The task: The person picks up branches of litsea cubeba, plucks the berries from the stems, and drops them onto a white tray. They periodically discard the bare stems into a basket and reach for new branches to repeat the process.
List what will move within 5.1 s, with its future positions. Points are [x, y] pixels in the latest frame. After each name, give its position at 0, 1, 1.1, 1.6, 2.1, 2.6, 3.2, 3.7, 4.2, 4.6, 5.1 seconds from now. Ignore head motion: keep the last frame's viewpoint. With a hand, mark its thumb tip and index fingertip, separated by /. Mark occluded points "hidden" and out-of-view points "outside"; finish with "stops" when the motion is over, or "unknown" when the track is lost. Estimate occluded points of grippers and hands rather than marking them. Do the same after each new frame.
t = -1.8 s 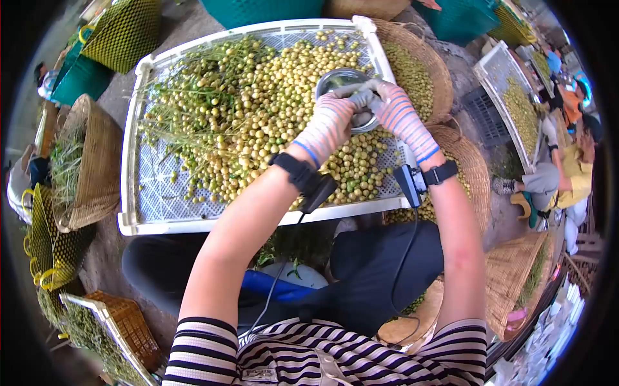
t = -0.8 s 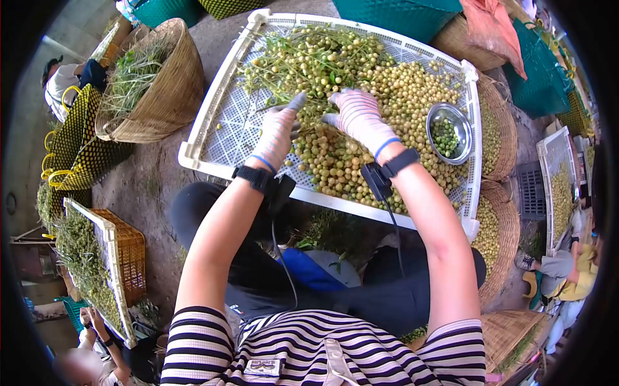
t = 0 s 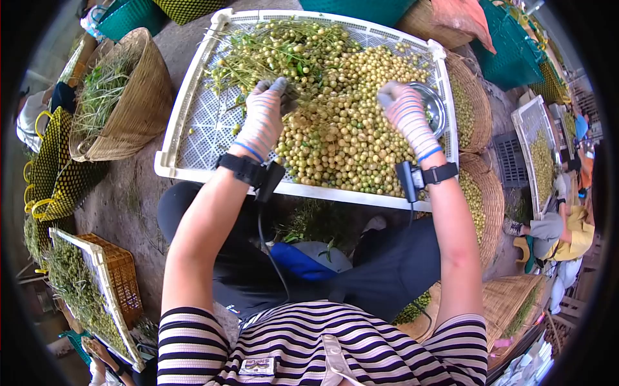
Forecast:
thin litsea branch: [285, 99] [333, 78] [331, 78] [318, 69] [273, 56] hidden hidden hidden hidden hidden hidden
bunch of long litsea branches: hidden hidden hidden hidden hidden hidden hidden hidden hidden [286, 93] [319, 69]
left hand: [284, 78]/[284, 81] [332, 65]/[334, 65] [329, 66]/[330, 67] [303, 60]/[307, 62] [263, 50]/[269, 51] [104, 186]/[101, 177] [222, 128]/[227, 119] [379, 122]/[367, 122] [361, 202]/[364, 188] [314, 203]/[313, 194] [326, 78]/[319, 67]
right hand: [379, 97]/[381, 90] [347, 104]/[354, 102] [348, 107]/[358, 104] [336, 111]/[332, 88] [350, 105]/[355, 100] [364, 127]/[366, 122] [411, 102]/[405, 94] [376, 135]/[376, 123] [408, 109]/[408, 91] [284, 118]/[278, 107] [323, 92]/[315, 80]

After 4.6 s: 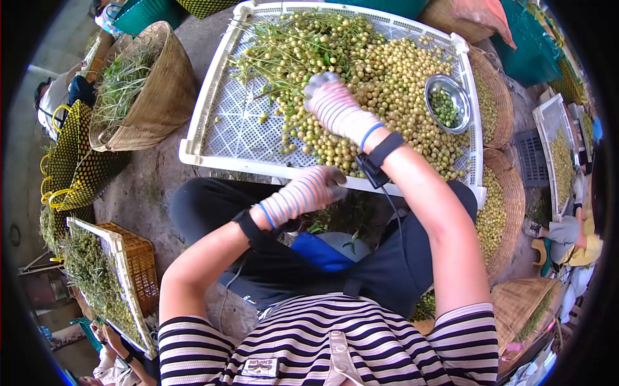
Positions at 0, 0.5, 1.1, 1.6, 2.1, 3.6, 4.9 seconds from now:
bunch of long litsea branches: [314, 82] [350, 57] [355, 61] [356, 60] [353, 55] [356, 62] [327, 45]
left hand: [343, 192]/[342, 183] [358, 66]/[350, 55] [356, 61]/[350, 62] [358, 52]/[349, 58] [355, 48]/[353, 47] [370, 65]/[372, 66] [313, 33]/[322, 38]
right hand: [313, 106]/[306, 96] [355, 80]/[346, 68] [385, 94]/[379, 83] [353, 84]/[358, 78] [364, 96]/[366, 67] [371, 91]/[371, 83] [383, 90]/[385, 65]

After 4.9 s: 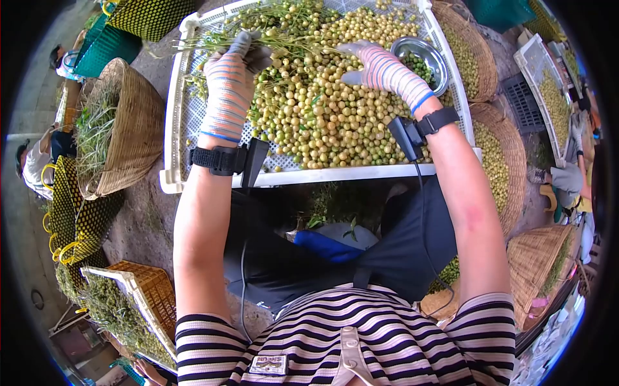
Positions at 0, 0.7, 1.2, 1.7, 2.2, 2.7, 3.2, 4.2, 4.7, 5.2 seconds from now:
bunch of long litsea branches: [263, 42] [264, 51] [236, 60] [162, 92] [177, 65] [208, 44] [222, 49] [261, 66] [306, 84] [295, 77]
left hand: [244, 35]/[256, 36] [274, 47]/[283, 46] [220, 57]/[231, 57] [160, 83]/[173, 85] [193, 59]/[185, 53] [200, 20]/[210, 26] [202, 31]/[214, 37] [280, 47]/[279, 45] [312, 79]/[298, 78] [310, 73]/[301, 77]
right hand: [342, 70]/[338, 43] [313, 72]/[325, 56] [330, 69]/[344, 64] [219, 83]/[223, 70] [228, 25]/[232, 22] [287, 52]/[286, 51] [270, 34]/[271, 33] [302, 93]/[304, 91] [313, 107]/[311, 97] [343, 74]/[330, 72]

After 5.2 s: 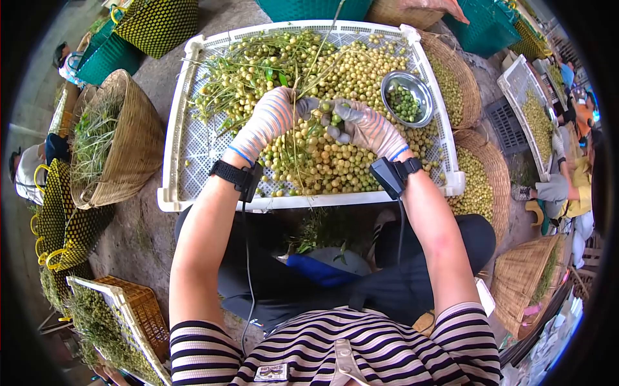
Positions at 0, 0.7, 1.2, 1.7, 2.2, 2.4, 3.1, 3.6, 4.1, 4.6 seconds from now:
bunch of long litsea branches: [295, 108] [296, 109] [296, 109] [300, 110] [281, 102] [281, 102] [328, 115] [324, 112] [326, 118] [316, 111]
left hand: [309, 105]/[300, 108] [308, 106]/[305, 109] [315, 102]/[307, 107] [310, 109]/[304, 110] [302, 84]/[301, 87] [306, 79]/[302, 89] [337, 123]/[334, 118] [343, 116]/[336, 116] [343, 125]/[328, 128] [333, 112]/[321, 116]
right hand: [340, 107]/[328, 105] [338, 106]/[324, 112] [348, 93]/[345, 107] [311, 136]/[310, 128] [352, 114]/[353, 111] [388, 90]/[376, 92] [335, 137]/[339, 130] [352, 119]/[353, 112] [382, 93]/[386, 88] [410, 96]/[411, 97]

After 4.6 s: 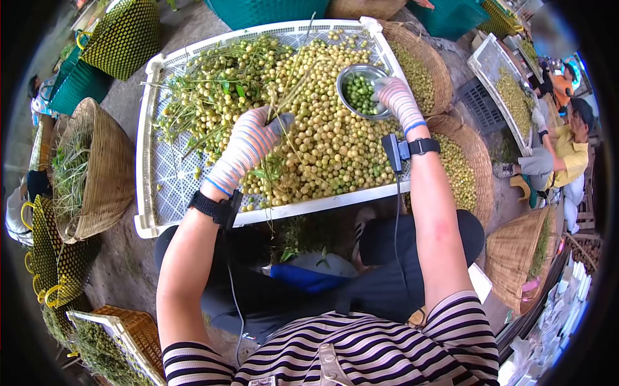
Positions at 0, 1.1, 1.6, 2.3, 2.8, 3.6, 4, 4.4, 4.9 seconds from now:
bunch of long litsea branches: [274, 121] [228, 103] [212, 111] [209, 106] [199, 115] [189, 109] [183, 112] [149, 124] [61, 255]
left hand: [290, 120]/[279, 125] [226, 80]/[232, 85] [208, 81]/[216, 88] [176, 84]/[194, 82] [179, 83]/[179, 88] [157, 92]/[160, 95] [161, 101]/[159, 97] [116, 112]/[120, 114] [66, 238]/[74, 239]
right hand: [374, 90]/[375, 90] [258, 121]/[243, 108] [267, 120]/[252, 109] [260, 127]/[253, 123] [235, 154]/[236, 129] [292, 121]/[285, 106] [254, 129]/[256, 116] [248, 109]/[248, 101] [227, 80]/[224, 77]

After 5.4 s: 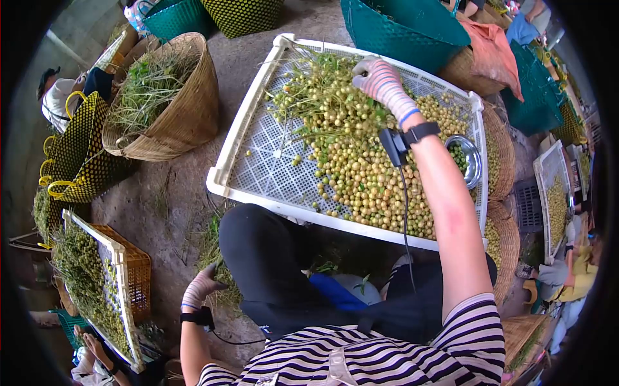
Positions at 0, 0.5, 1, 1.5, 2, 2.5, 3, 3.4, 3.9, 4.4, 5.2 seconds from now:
bunch of long litsea branches: [217, 256] [237, 308] [237, 308] hidden hidden hidden hidden hidden hidden hidden hidden
leafy litsea branch: [348, 95] [377, 97] [359, 119] [382, 131] [377, 135] [379, 132] [371, 132] [374, 123] [374, 128] [365, 107] [361, 107]
left hand: [229, 288]/[225, 263] [221, 302]/[222, 285] [350, 68]/[344, 55] [395, 122]/[391, 114] [392, 120]/[391, 118] [391, 113]/[392, 113] [381, 144]/[382, 135] [385, 116]/[384, 119] [386, 124]/[380, 127] [380, 106]/[378, 111] [372, 96]/[370, 102]
right hand: [356, 81]/[355, 74] [383, 97]/[384, 92] [371, 142]/[375, 137] [390, 145]/[385, 124] [417, 133]/[404, 118] [391, 149]/[390, 129] [385, 154]/[390, 150] [400, 155]/[401, 137] [388, 156]/[398, 153] [403, 164]/[404, 151] [394, 159]/[393, 150]

